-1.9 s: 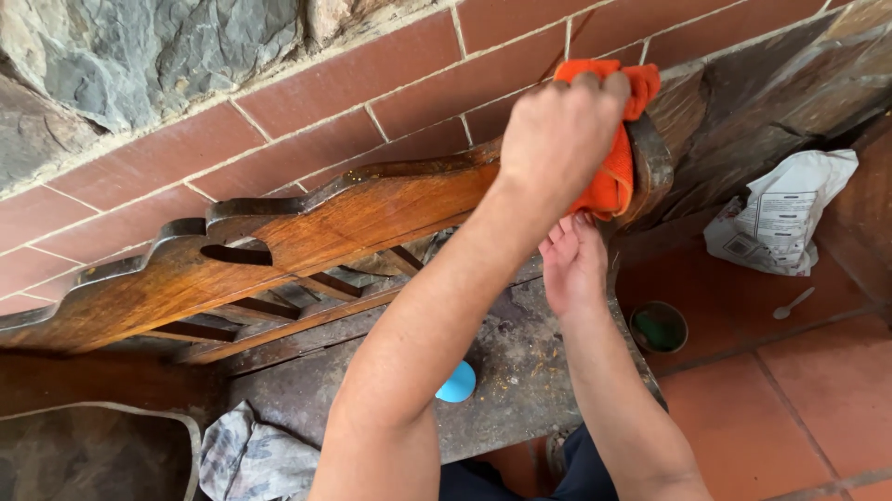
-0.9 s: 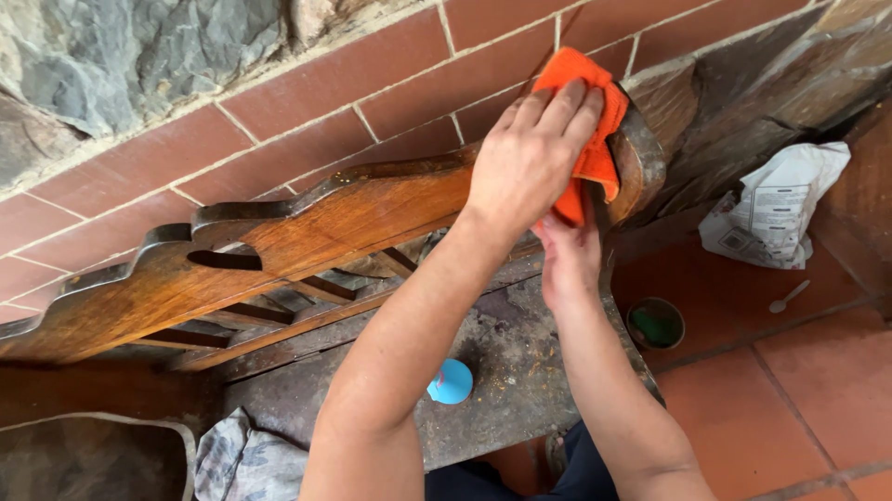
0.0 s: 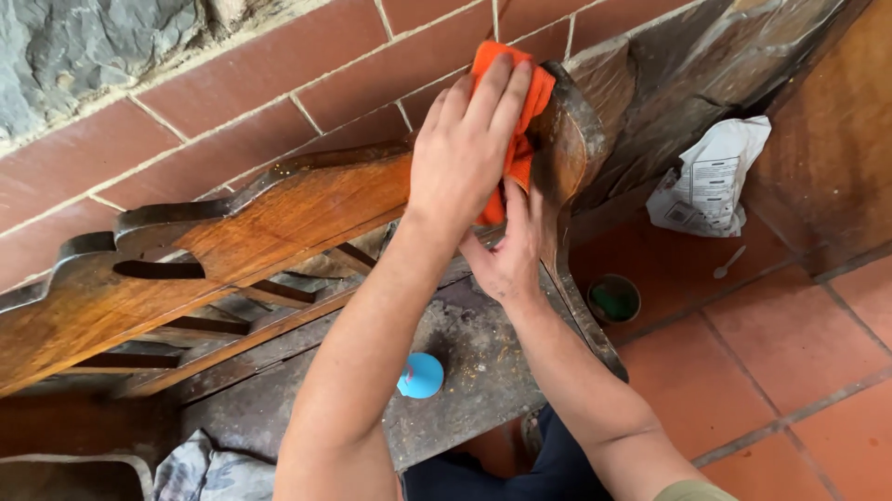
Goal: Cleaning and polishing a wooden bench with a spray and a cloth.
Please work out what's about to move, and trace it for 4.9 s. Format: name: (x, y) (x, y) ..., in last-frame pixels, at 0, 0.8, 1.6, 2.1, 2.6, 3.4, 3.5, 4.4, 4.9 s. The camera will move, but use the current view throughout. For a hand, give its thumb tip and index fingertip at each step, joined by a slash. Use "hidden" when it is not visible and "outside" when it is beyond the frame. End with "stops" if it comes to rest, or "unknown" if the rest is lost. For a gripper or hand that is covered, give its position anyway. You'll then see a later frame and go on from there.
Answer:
orange cleaning cloth: (516, 125) (446, 168) (410, 162) (328, 191) (443, 127) (395, 180) (453, 161) (340, 218) (510, 128)
left hand: (498, 127)/(517, 60) (423, 151)/(419, 107) (385, 150)/(393, 120) (291, 162)/(291, 139) (459, 161)/(459, 91) (382, 176)/(365, 135) (426, 146)/(418, 103) (299, 187)/(286, 143) (481, 103)/(482, 62)
right hand: (453, 227)/(507, 173) (427, 263)/(450, 176) (404, 285)/(416, 197) (433, 267)/(447, 195) (450, 242)/(475, 189) (447, 260)/(460, 183) (452, 260)/(466, 185) (388, 349)/(387, 252) (484, 241)/(524, 188)

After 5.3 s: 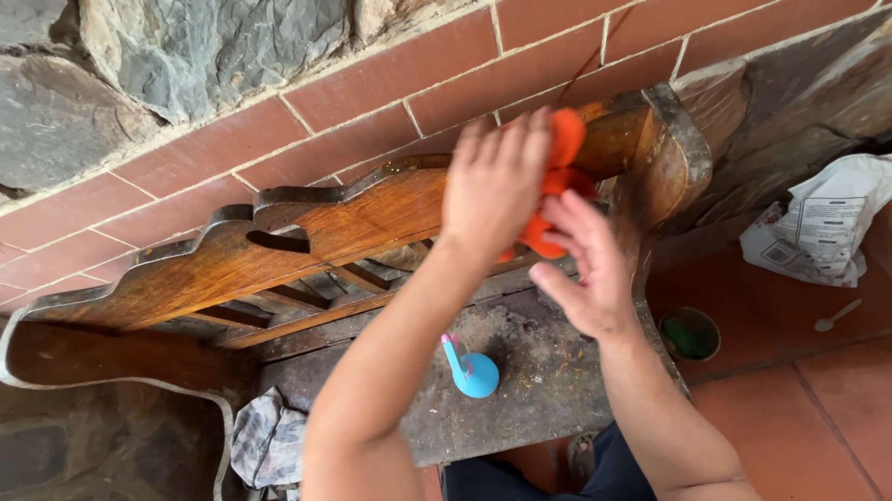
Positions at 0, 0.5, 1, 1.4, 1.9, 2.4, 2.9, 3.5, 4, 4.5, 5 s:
orange cleaning cloth: (551, 181) (405, 225) (399, 226) (340, 230) (377, 210) (374, 209) (303, 233) (333, 233) (376, 215) (359, 220) (391, 216)
left hand: (528, 168)/(537, 105) (361, 200)/(340, 166) (367, 199)/(367, 163) (271, 201)/(270, 183) (364, 200)/(336, 166) (367, 199)/(338, 158) (265, 213)/(244, 181) (293, 221)/(289, 175) (344, 202)/(326, 168) (331, 188)/(320, 166) (331, 211)/(347, 160)
right hand: (536, 270)/(570, 196) (520, 287)/(531, 220) (496, 293)/(508, 226) (473, 283)/(480, 217) (417, 218)/(422, 130) (424, 213)/(425, 133) (426, 233)/(422, 140) (447, 220)/(432, 139) (426, 199)/(436, 134) (447, 215)/(439, 135) (469, 175)/(441, 135)

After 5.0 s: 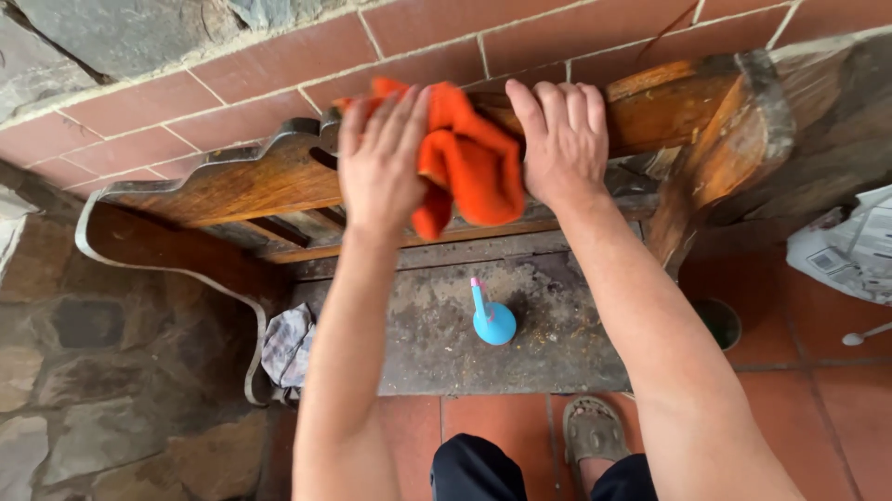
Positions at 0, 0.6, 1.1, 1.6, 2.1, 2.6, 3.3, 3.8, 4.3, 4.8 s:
orange cleaning cloth: (449, 153) (454, 151) (432, 160) (502, 150) (438, 174) (441, 179) (398, 345) (410, 356) (426, 358) (403, 356)
left hand: (392, 138)/(418, 89) (462, 124)/(436, 95) (392, 132)/(399, 81) (485, 115)/(482, 81) (397, 144)/(404, 100) (406, 139)/(413, 117) (351, 317)/(341, 305) (394, 346)/(382, 330) (402, 349)/(403, 332) (352, 329)/(359, 309)
right hand: (532, 128)/(514, 79) (518, 144)/(514, 85) (504, 164)/(529, 70) (518, 160)/(537, 81) (514, 174)/(535, 79) (509, 185)/(532, 82) (498, 189)/(534, 87) (440, 357)/(446, 311) (453, 411)/(436, 362) (426, 337)/(413, 318)

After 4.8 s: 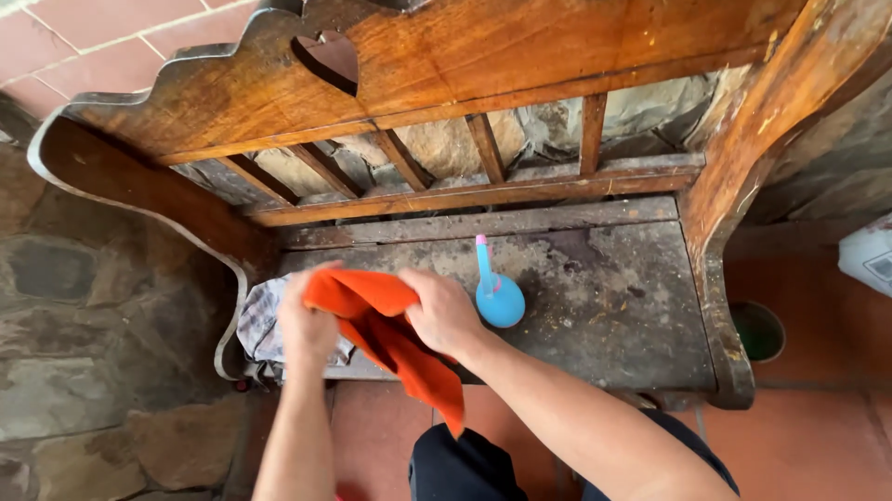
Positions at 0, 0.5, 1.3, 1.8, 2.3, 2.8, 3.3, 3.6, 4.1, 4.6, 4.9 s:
orange cleaning cloth: (383, 323) (375, 313) (248, 285) (395, 329) (405, 301) (403, 305) (356, 276) (375, 321) (377, 279) (416, 322) (417, 324)
left hand: (325, 289)/(334, 265) (300, 332)/(304, 321) (134, 297)/(151, 286) (305, 383)/(321, 373) (344, 314)/(335, 304) (419, 350)/(418, 330) (301, 275)/(308, 249) (309, 304)/(313, 292) (303, 310)/(315, 307) (366, 376)/(376, 349) (393, 392)/(389, 354)
right hand: (413, 304)/(399, 281) (412, 288)/(388, 274) (401, 274)/(391, 267) (460, 372)/(434, 357) (434, 364)/(419, 345) (482, 406)/(466, 372) (431, 375)/(430, 340) (410, 341)/(423, 272) (405, 305)/(406, 294) (458, 347)/(451, 342) (467, 361)/(455, 349)

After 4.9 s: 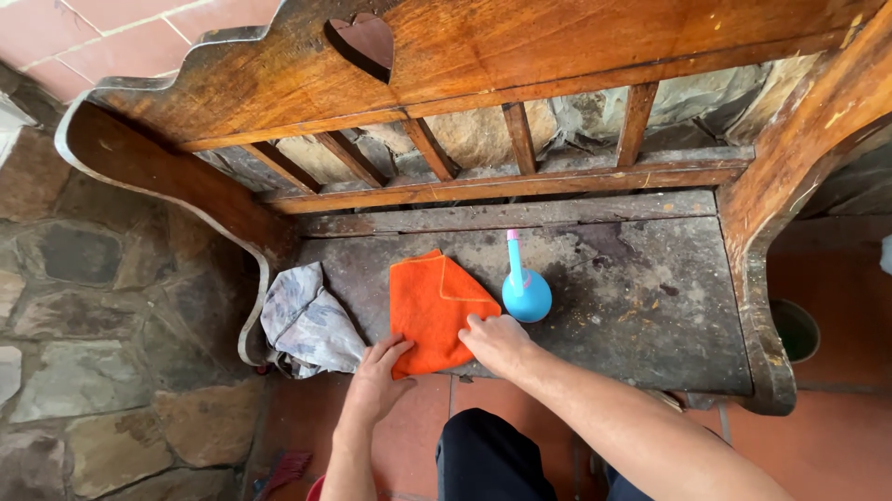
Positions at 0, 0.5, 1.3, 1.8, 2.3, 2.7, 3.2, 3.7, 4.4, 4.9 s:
orange cleaning cloth: (435, 312) (428, 310) (428, 312) (402, 323) (438, 307) (498, 271) outside outside outside outside
left hand: (410, 380)/(405, 341) (383, 303)/(364, 288) (392, 331)/(382, 304) (374, 331)/(375, 308) (435, 340)/(414, 324) (506, 293)/(488, 267) outside (558, 2)/outside outside outside
right hand: (485, 350)/(473, 337) (465, 323)/(447, 299) (474, 355)/(471, 329) (447, 351)/(450, 338) (455, 324)/(446, 279) (511, 290)/(500, 233) (698, 56)/outside (734, 72)/outside outside outside

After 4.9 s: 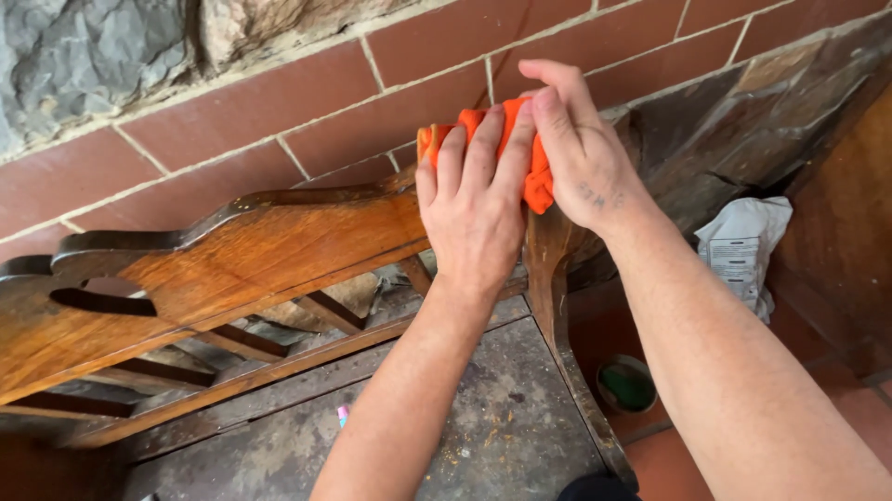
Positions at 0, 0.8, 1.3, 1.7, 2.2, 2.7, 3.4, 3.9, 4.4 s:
orange cleaning cloth: (495, 150) (525, 208) (527, 215) (517, 203) (521, 143) (488, 148) (509, 169) (506, 161) (515, 190)
left hand: (510, 162)/(520, 109) (536, 217)/(510, 175) (541, 221)/(522, 189) (523, 214)/(502, 171) (493, 185)/(540, 109) (454, 105)/(432, 115) (460, 113)/(415, 196) (466, 123)/(412, 202) (417, 326)/(401, 259)
right hand: (553, 92)/(526, 67) (558, 95)/(514, 82) (568, 100)/(508, 92) (589, 100)/(523, 73) (510, 198)/(542, 81) (512, 177)/(522, 98) (539, 186)/(547, 148) (530, 169)/(548, 115) (536, 222)/(556, 155)

